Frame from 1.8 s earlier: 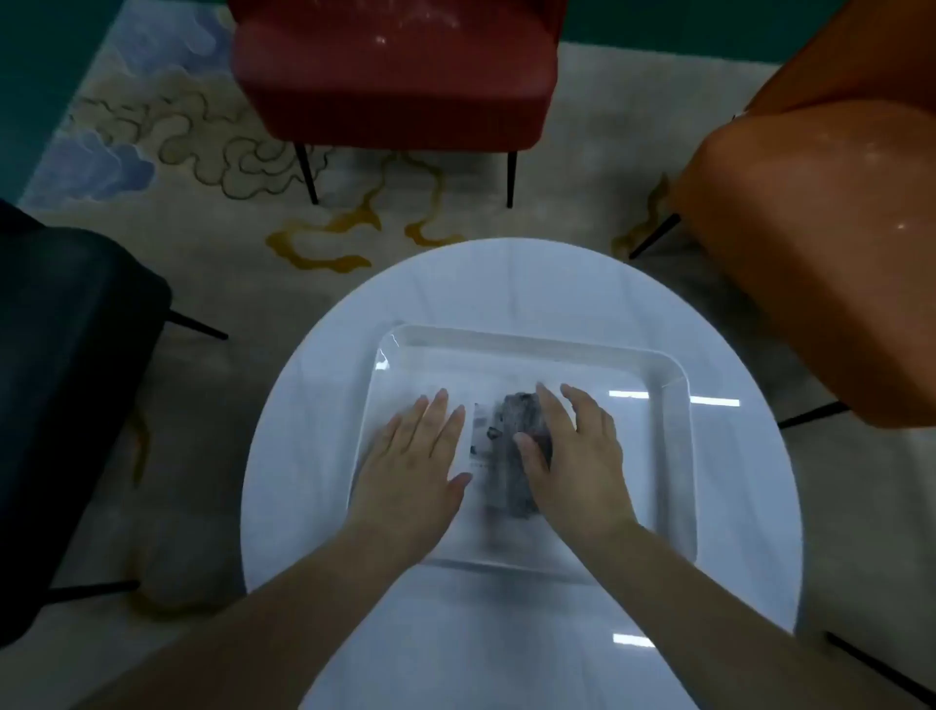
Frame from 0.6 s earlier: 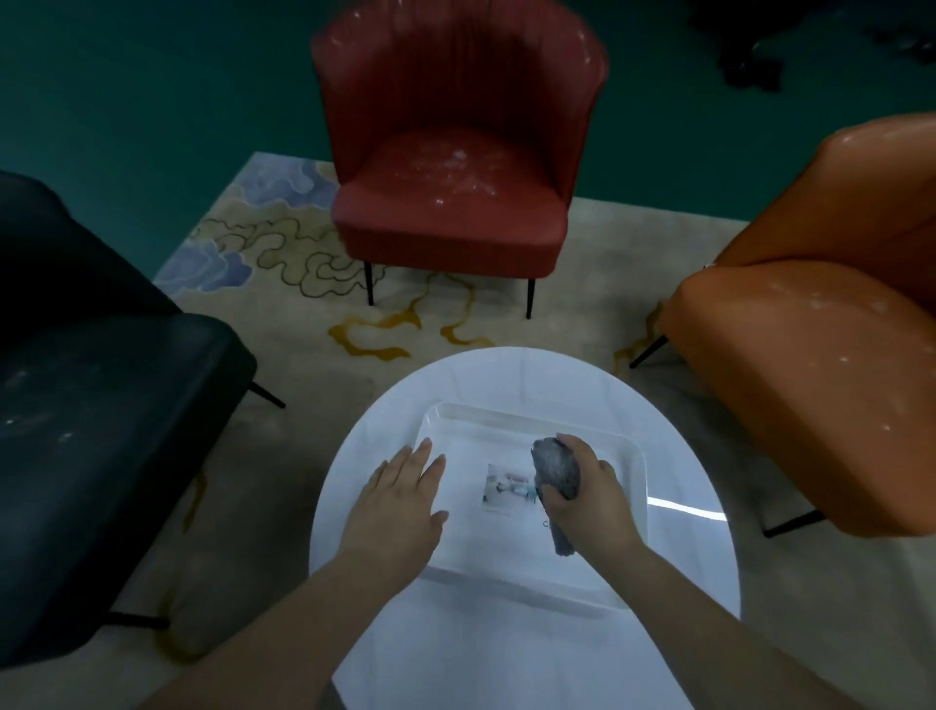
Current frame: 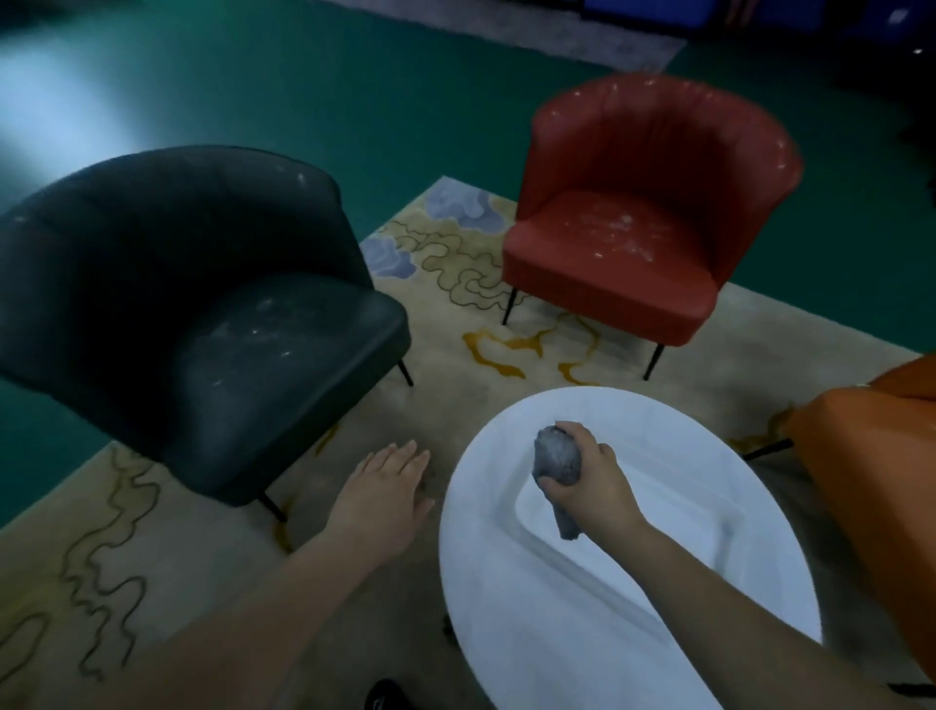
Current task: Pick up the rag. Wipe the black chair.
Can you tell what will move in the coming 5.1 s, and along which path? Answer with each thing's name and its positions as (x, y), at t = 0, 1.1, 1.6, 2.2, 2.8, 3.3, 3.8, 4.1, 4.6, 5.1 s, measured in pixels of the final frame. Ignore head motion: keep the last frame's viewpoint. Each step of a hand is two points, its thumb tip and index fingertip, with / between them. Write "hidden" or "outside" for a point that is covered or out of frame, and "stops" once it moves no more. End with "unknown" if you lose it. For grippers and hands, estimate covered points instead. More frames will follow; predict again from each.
gray rag: (557, 468) outside outside outside outside outside outside outside outside outside
left hand: (435, 489)/(427, 436) outside outside outside outside outside outside outside outside outside
right hand: (541, 476)/(555, 422) outside outside outside outside outside outside outside outside outside

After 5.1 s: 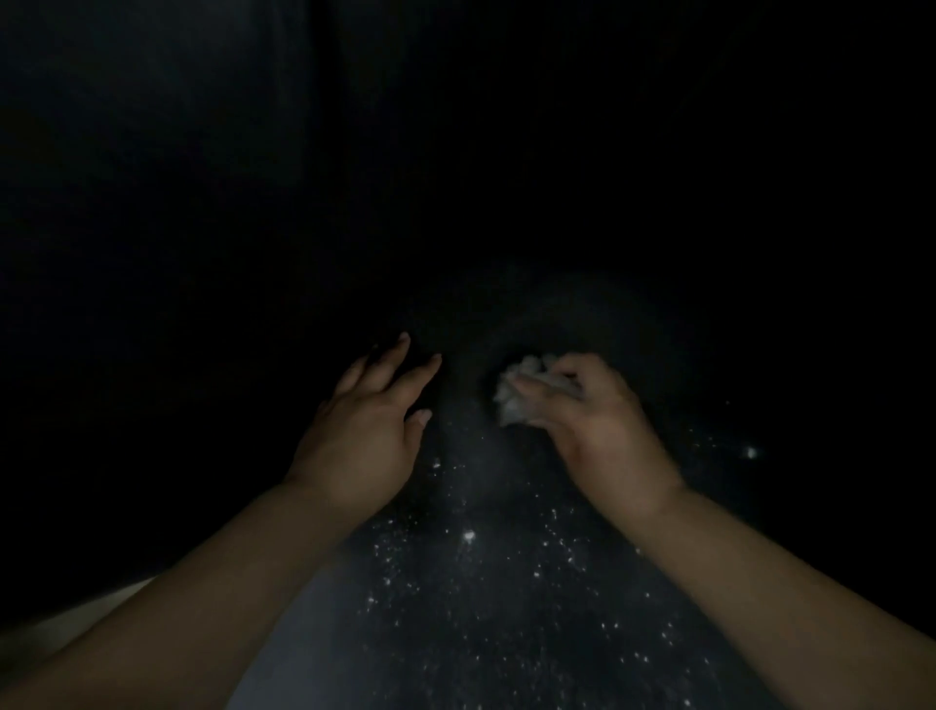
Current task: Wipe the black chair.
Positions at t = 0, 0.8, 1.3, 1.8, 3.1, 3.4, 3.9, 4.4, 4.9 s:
gray rag: (529, 389) (427, 462) (483, 450) (475, 415) (409, 491) (377, 595) (398, 581) (393, 559) (412, 553)
left hand: (429, 405)/(438, 345) (370, 446)/(384, 384) (332, 487)/(350, 415) (325, 551)/(331, 450) (252, 620)/(279, 537) (244, 629)/(257, 604) (243, 664)/(241, 589) (264, 668)/(256, 592) (256, 690)/(249, 605)
right hand: (507, 433)/(518, 396) (406, 506)/(431, 470) (458, 490)/(466, 461) (464, 437)/(444, 422) (401, 522)/(377, 499) (357, 645)/(373, 622) (404, 615)/(374, 570) (394, 574)/(374, 520) (404, 564)/(419, 493)

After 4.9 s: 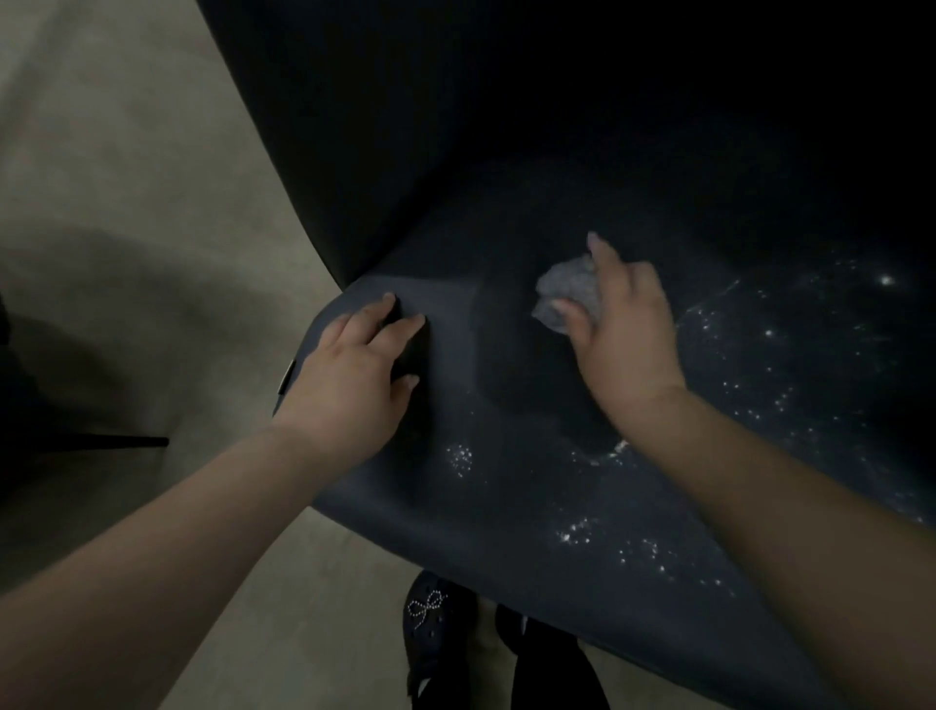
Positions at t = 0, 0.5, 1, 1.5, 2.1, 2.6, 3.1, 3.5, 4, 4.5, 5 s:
gray rag: (567, 294) (501, 338) (430, 448) (493, 434) (576, 384) (571, 473) (596, 527) (641, 500) (642, 407) (700, 340) (738, 311)
left hand: (410, 379)/(413, 312) (388, 406)/(395, 333) (372, 436)/(379, 357) (376, 446)/(378, 367) (448, 422)/(454, 348) (459, 438)/(470, 368) (508, 432)/(523, 362) (534, 420)/(548, 353) (548, 384)/(560, 323) (565, 372)/(576, 312) (578, 337)/(587, 283)
right hand: (561, 300)/(588, 241) (485, 354)/(499, 317) (422, 475)/(434, 450) (489, 453)/(487, 427) (568, 405)/(582, 387) (557, 502)/(553, 482) (582, 562)/(568, 532) (643, 522)/(627, 485) (650, 423)/(640, 400) (692, 363)/(696, 332) (727, 324)/(736, 302)

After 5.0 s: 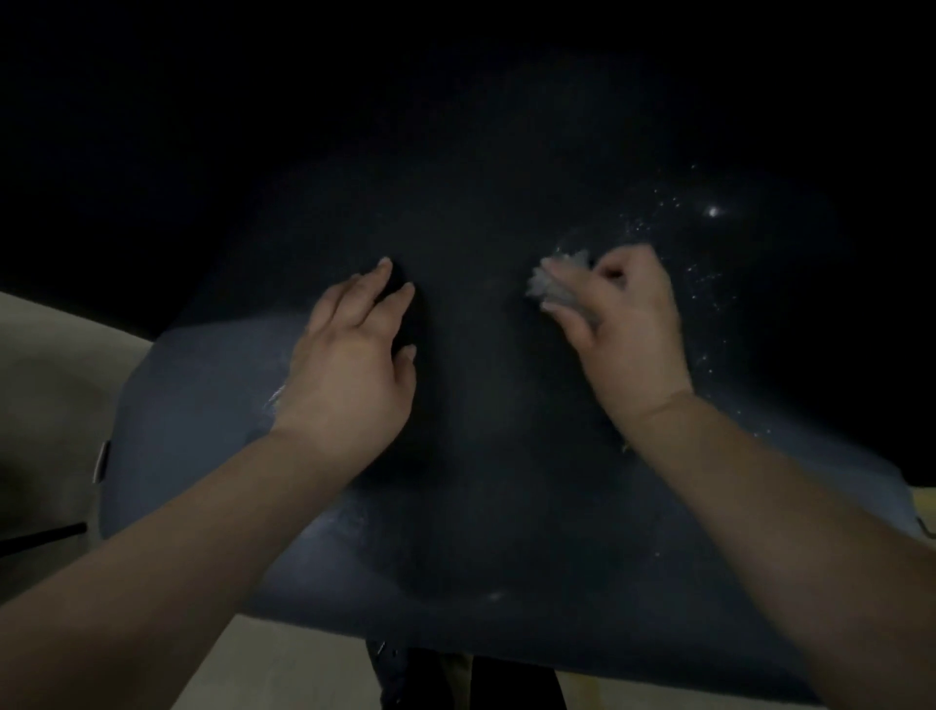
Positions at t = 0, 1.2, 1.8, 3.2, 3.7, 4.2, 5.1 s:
gray rag: (560, 281) (593, 199) (683, 124) (681, 244) (693, 306) (685, 307) (656, 354)
left hand: (400, 347)/(399, 286) (510, 252)/(513, 185) (542, 224)/(540, 157) (576, 261)/(574, 201) (616, 288)/(623, 208) (596, 319)/(613, 241) (534, 414)/(554, 336)
right hand: (549, 299)/(560, 271) (577, 233)/(566, 225) (669, 144)/(672, 117) (660, 271)/(650, 257) (667, 337)/(704, 330) (661, 337)/(667, 328) (648, 374)/(648, 336)

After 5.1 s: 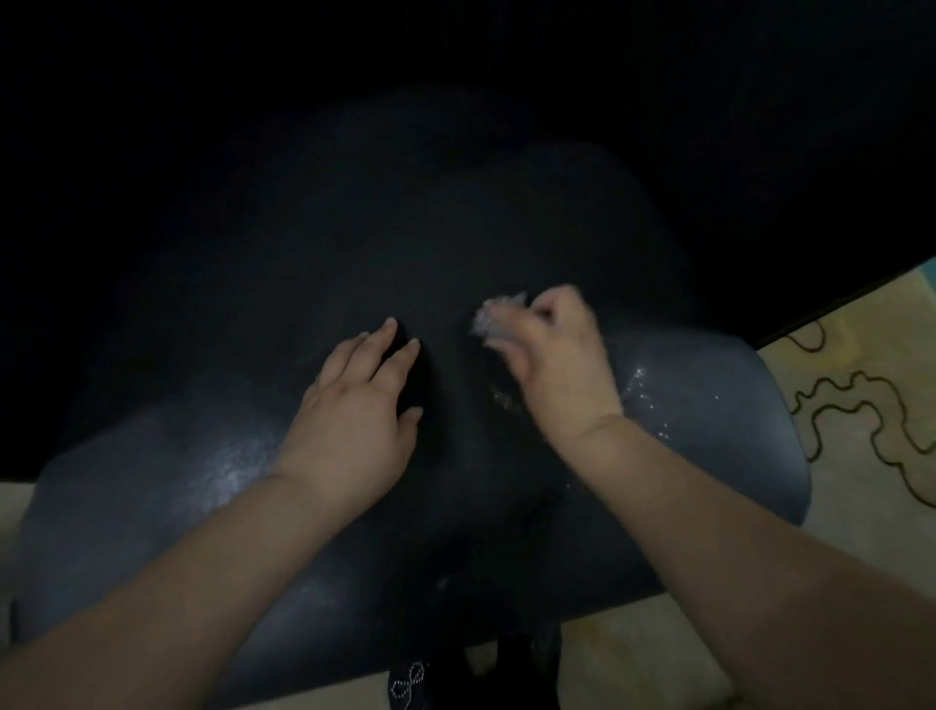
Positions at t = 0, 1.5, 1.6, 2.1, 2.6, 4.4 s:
gray rag: (500, 318) (628, 356) (597, 420) (625, 439) (709, 424) (549, 455)
left hand: (418, 408)/(411, 335) (445, 441)/(436, 376) (455, 442)/(448, 377) (517, 451)/(512, 385) (528, 450)/(527, 383) (343, 581)/(324, 483)
right hand: (499, 337)/(489, 305) (626, 378)/(622, 351) (599, 439)/(593, 415) (614, 461)/(608, 435) (678, 432)/(699, 438) (525, 472)/(509, 470)

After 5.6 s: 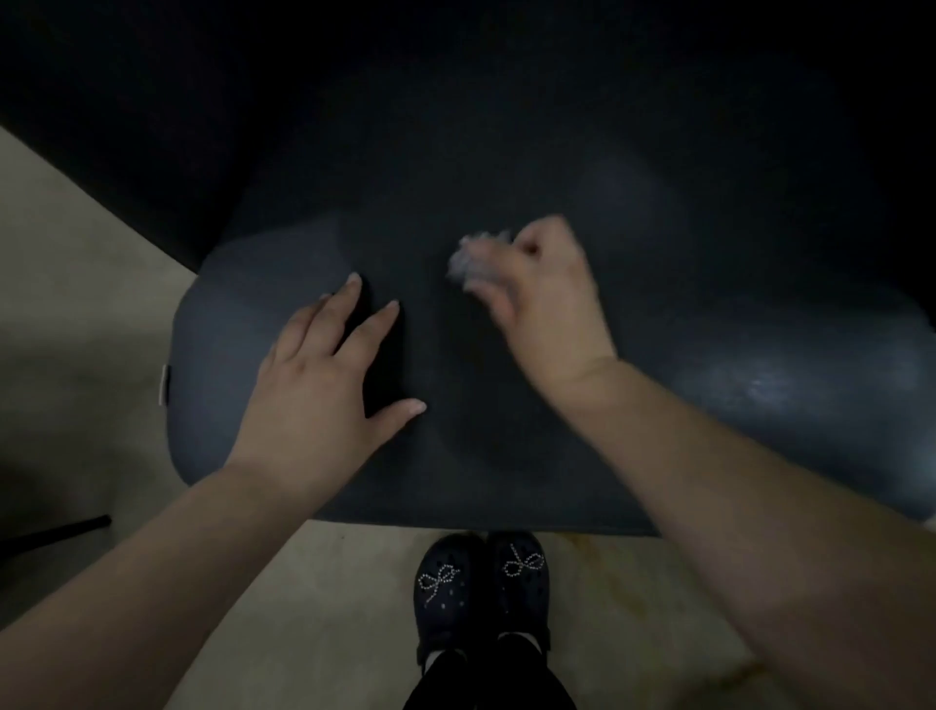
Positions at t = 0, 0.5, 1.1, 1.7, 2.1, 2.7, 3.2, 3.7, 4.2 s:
gray rag: (478, 259) (515, 193) (452, 59) (349, 319) (531, 433) (735, 309) hidden hidden hidden
left hand: (418, 409)/(388, 304) (408, 362)/(369, 264) (366, 343)/(313, 246) (346, 383)/(288, 293) (367, 417)/(314, 323) (312, 387)/(271, 288) unknown
right hand: (482, 274)/(474, 242) (515, 206)/(509, 176) (470, 63)/(488, 58) (352, 337)/(333, 325) (549, 456)/(500, 446) (713, 308)/(705, 246) unknown

